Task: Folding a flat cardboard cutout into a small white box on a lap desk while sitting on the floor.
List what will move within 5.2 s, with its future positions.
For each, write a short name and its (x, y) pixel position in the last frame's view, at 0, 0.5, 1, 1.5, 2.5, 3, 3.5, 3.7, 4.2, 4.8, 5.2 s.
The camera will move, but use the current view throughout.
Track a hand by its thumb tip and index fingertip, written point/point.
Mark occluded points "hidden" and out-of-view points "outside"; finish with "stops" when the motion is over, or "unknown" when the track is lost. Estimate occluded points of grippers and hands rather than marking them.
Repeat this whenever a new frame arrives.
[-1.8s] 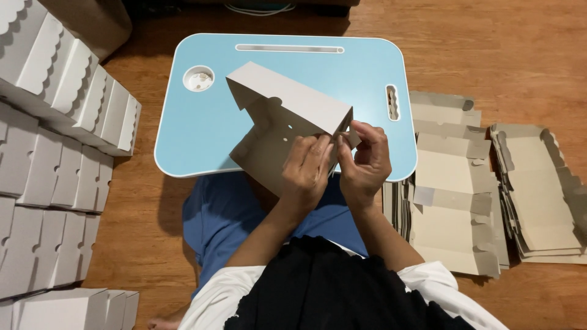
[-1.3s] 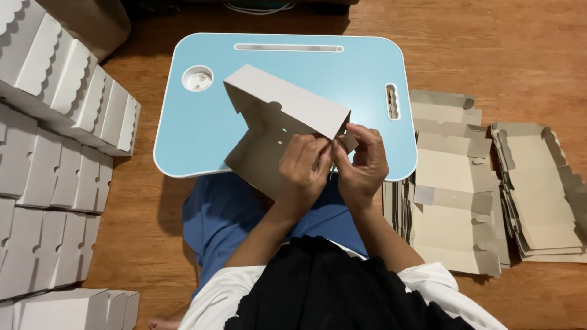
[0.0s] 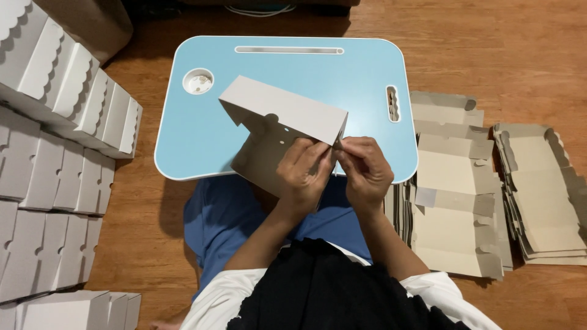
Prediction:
white cardboard box: (283, 134) (281, 127) (309, 128) (316, 131) (360, 150) (352, 131) (346, 127) (343, 126) (341, 123) (340, 124) (353, 125)
left hand: (331, 146)/(332, 144) (329, 152)/(330, 139) (301, 139)/(300, 122) (269, 136)/(248, 94) (325, 171)/(316, 119) (315, 150)/(317, 142) (316, 145)/(314, 146) (316, 145)/(313, 148) (312, 142)/(310, 145) (309, 140)/(306, 142) (320, 145)/(315, 144)
right hand: (337, 149)/(340, 144) (326, 156)/(331, 138) (352, 137)/(368, 122) (382, 98)/(393, 78) (320, 167)/(326, 153) (339, 144)/(341, 141) (323, 142)/(326, 143) (325, 144)/(326, 143) (320, 145)/(321, 142) (326, 147)/(318, 146) (338, 141)/(332, 137)

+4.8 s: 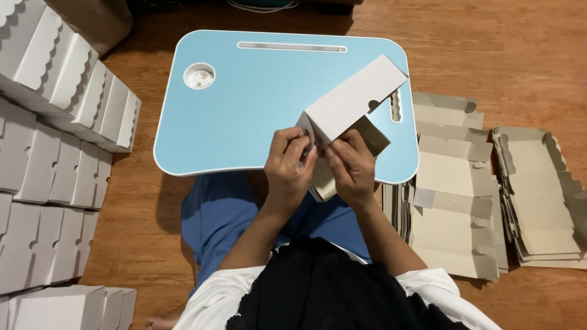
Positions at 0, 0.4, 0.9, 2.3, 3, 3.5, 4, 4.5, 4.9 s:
white cardboard box: (345, 124) (358, 125) (363, 138) (345, 135) (342, 141) (334, 140) (335, 141) (320, 150) (310, 146)
left hand: (313, 139)/(310, 142) (324, 145)/(320, 143) (331, 151)/(328, 152) (291, 131)/(287, 107) (285, 136)/(284, 105) (286, 124)/(281, 104) (275, 135)/(289, 114) (275, 140)/(281, 121) (262, 148)/(266, 125)
right hand: (330, 146)/(322, 146) (342, 141)/(336, 137) (333, 146)/(331, 134) (312, 146)/(305, 128) (379, 148)/(408, 113) (366, 130)/(361, 126) (378, 127)/(370, 118) (358, 136)/(357, 112) (370, 149)/(372, 125)

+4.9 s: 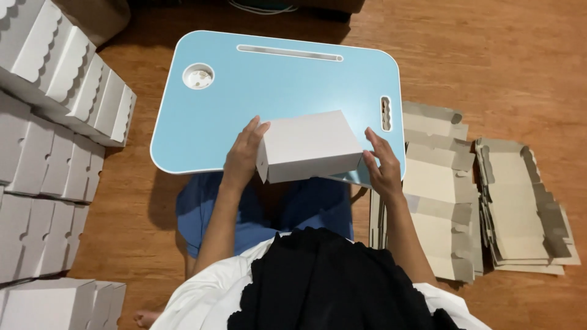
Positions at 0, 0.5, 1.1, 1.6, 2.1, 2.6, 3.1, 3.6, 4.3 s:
white cardboard box: (308, 147) (313, 144) (315, 138) (303, 138) (301, 134) (306, 138) (307, 139) (316, 143) (295, 103)
left hand: (261, 146)/(267, 124) (260, 156)/(244, 122) (281, 183)/(273, 158) (290, 141)/(293, 119) (306, 145)/(301, 122) (269, 135)/(260, 110) (269, 132)/(260, 112) (294, 140)/(273, 108) (272, 103)/(248, 82)
right hand: (365, 152)/(368, 130) (295, 176)/(281, 153) (297, 169)/(280, 155) (319, 139)/(317, 113) (307, 139)/(313, 117) (273, 154)/(273, 131) (322, 117)/(328, 91) (357, 117)/(348, 104) (349, 117)/(339, 106)

